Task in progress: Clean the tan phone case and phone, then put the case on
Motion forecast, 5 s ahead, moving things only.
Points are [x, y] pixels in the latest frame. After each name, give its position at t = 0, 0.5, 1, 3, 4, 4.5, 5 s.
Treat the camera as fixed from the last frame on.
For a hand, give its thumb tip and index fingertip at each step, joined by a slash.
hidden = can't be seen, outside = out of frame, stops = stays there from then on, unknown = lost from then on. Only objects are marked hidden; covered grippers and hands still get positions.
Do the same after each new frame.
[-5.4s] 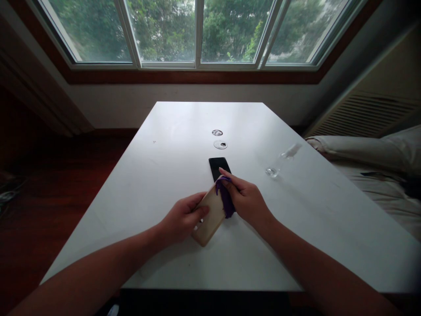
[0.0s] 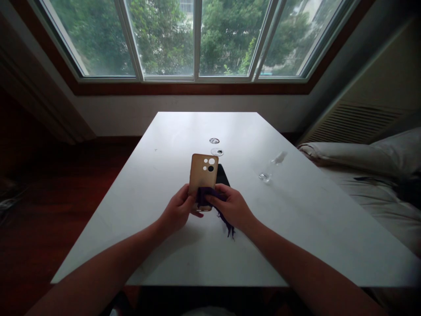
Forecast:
tan phone case: [203, 181] [207, 185] [212, 203] [205, 194] [200, 211] [196, 221] [199, 220]
purple cleaning cloth: [212, 197] [213, 196] [214, 196] [236, 180] [214, 185] [211, 192] [211, 191]
left hand: [199, 191]/[200, 190] [199, 190]/[202, 192] [205, 198]/[210, 198] [198, 189]/[199, 192] [197, 189]/[222, 201] [199, 193]/[214, 219] [204, 195]/[211, 198]
right hand: [208, 196]/[206, 191] [209, 195]/[212, 199] [210, 193]/[226, 169] [241, 170]/[238, 167] [218, 186]/[214, 182] [211, 195]/[209, 189] [213, 192]/[212, 190]

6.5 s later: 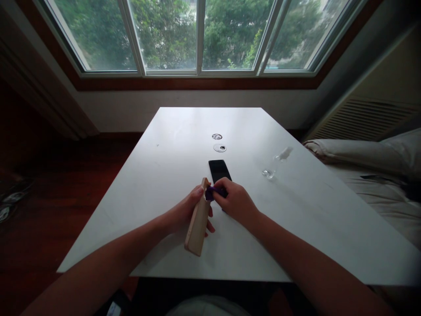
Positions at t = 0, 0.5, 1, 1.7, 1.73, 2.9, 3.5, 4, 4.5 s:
tan phone case: [198, 219] [202, 223] [201, 216] [205, 219] [205, 218] [202, 208] [198, 210] stops
purple cleaning cloth: [212, 192] [213, 188] [212, 190] [214, 185] [215, 185] [229, 189] [230, 194] [216, 186] [201, 195]
left hand: [203, 186]/[212, 194] [209, 191]/[214, 196] [208, 186]/[211, 185] [209, 191]/[213, 190] [209, 191]/[213, 189] [199, 185]/[217, 190] [199, 196]/[209, 198] [196, 198]/[203, 198] [191, 195]/[199, 196]
right hand: [214, 192]/[214, 190] [211, 190]/[214, 189] [212, 191]/[216, 192] [213, 187]/[215, 188] [213, 187]/[216, 187] [235, 179]/[229, 176] [229, 179]/[231, 178] [213, 177]/[214, 175] [203, 199]/[204, 194]

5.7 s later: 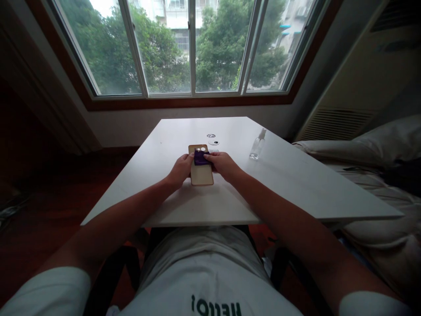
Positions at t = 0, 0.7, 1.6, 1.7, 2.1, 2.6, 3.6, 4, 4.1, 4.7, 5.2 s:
tan phone case: [201, 166] [190, 157] [192, 158] [191, 156] [193, 155] [192, 156] [198, 164] [188, 158] [184, 156] [184, 155] [188, 160]
purple cleaning cloth: [202, 158] [196, 171] [195, 172] [194, 172] [201, 159] [211, 153] [205, 154] [188, 170] [190, 170] [191, 168] [193, 163]
left hand: [196, 153]/[198, 157] [180, 148]/[184, 152] [183, 150]/[188, 155] [183, 149]/[188, 154] [186, 151]/[188, 156] [186, 155]/[187, 157] [192, 154]/[192, 160] [180, 152]/[183, 155] [178, 151]/[181, 154] [179, 152]/[183, 155] [181, 151]/[186, 156]
right hand: [203, 156]/[202, 158] [194, 176]/[192, 170] [190, 181]/[189, 173] [188, 177]/[189, 172] [199, 155]/[197, 157] [215, 142]/[212, 146] [204, 157]/[201, 153] [194, 177]/[184, 178] [195, 178]/[184, 177] [194, 176]/[182, 168] [197, 161]/[193, 163]

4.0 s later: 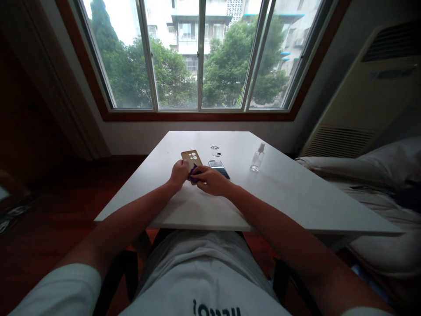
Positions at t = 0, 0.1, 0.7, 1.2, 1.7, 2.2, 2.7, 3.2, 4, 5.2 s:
tan phone case: [193, 166] [191, 164] [190, 163] [194, 167] [202, 182] [203, 179] [200, 173] [200, 177] [200, 176] [204, 168]
purple cleaning cloth: [194, 176] [195, 175] [196, 174] [199, 170] [212, 163] [203, 165] [206, 169] [211, 164] [206, 158] [213, 156]
left hand: [187, 160]/[189, 163] [185, 159]/[188, 162] [186, 160]/[189, 163] [188, 160]/[192, 164] [203, 165]/[205, 173] [201, 163]/[204, 170] [201, 163]/[203, 155] [197, 160]/[194, 159] [196, 160]/[192, 149] [206, 183]/[206, 180]
right hand: [199, 182]/[190, 183] [200, 183]/[190, 181] [199, 182]/[188, 174] [202, 168]/[198, 170] [210, 161]/[207, 160] [203, 169]/[199, 164] [206, 163]/[205, 159] [211, 160]/[212, 158] [205, 164]/[204, 154] [209, 161]/[207, 157]

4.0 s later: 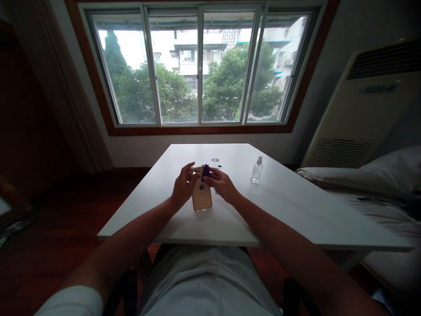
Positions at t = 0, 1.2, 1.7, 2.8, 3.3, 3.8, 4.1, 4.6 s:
tan phone case: [201, 190] [205, 181] [204, 180] [209, 176] [208, 167] [205, 170] [205, 180] [211, 186]
purple cleaning cloth: [207, 172] [213, 170] [213, 181] [224, 165] [226, 166] [224, 175] stops
left hand: [197, 174]/[193, 164] [207, 196]/[207, 193] [206, 196]/[207, 193] [207, 193]/[210, 188] [196, 172]/[193, 175] [191, 168]/[192, 169] [191, 169]/[193, 169] [199, 176]/[200, 176]
right hand: [205, 178]/[205, 168] [209, 175]/[208, 171] [208, 190]/[206, 185] [222, 164]/[220, 160] [228, 160]/[226, 161] [227, 160]/[222, 164] [225, 162]/[222, 169] [227, 161]/[228, 168]

